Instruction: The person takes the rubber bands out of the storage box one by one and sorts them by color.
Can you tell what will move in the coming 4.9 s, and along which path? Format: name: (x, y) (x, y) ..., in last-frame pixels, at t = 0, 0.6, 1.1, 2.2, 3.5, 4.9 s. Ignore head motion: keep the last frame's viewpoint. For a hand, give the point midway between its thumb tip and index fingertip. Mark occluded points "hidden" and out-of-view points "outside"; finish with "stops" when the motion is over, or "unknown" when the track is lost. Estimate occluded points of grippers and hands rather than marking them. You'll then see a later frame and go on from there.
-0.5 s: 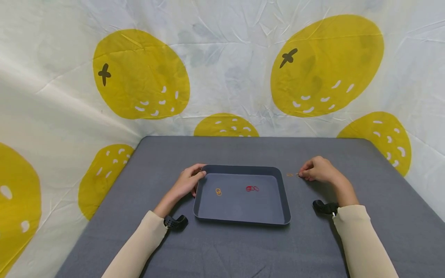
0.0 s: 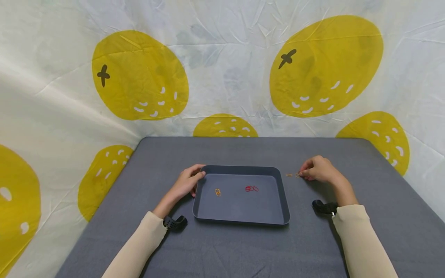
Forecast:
right hand: (306, 176) (306, 172) (303, 165) (265, 167) (221, 188) (221, 192)

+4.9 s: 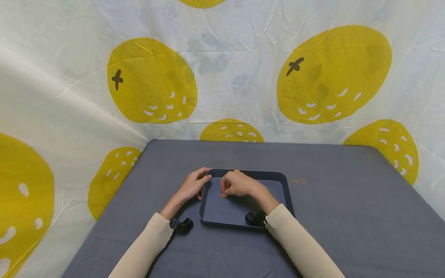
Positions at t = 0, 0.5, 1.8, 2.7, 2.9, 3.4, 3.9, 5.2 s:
thick orange rubber band: (224, 195) (224, 194) (224, 194) (223, 194) (223, 194) (223, 193) (224, 191) (243, 177)
right hand: (227, 195) (228, 193) (228, 195) (228, 194) (228, 194) (228, 194) (228, 192) (249, 179)

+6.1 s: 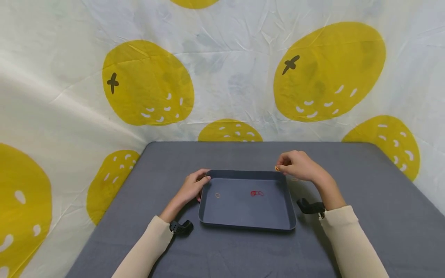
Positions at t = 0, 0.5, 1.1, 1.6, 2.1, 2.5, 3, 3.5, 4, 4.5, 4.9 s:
thick orange rubber band: (277, 168) (276, 171) (272, 174) (277, 169) (289, 164) (299, 165) (309, 176) (310, 179) stops
right hand: (283, 170) (282, 174) (278, 174) (284, 171) (294, 166) (305, 167) (319, 178) (320, 181) (322, 179) (318, 174) (314, 173)

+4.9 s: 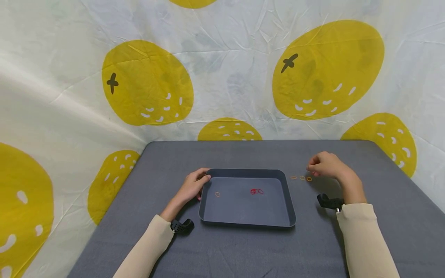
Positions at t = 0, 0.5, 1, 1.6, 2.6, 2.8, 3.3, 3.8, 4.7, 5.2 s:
right hand: (313, 171) (300, 177) (296, 178) (296, 176) (294, 178) (294, 178) stops

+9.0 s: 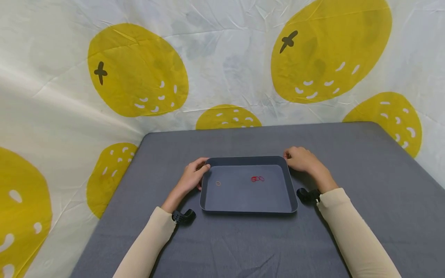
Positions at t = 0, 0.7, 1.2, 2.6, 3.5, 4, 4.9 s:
right hand: (289, 162) (290, 161) (293, 161) (290, 150) (243, 170) (216, 184) (218, 187)

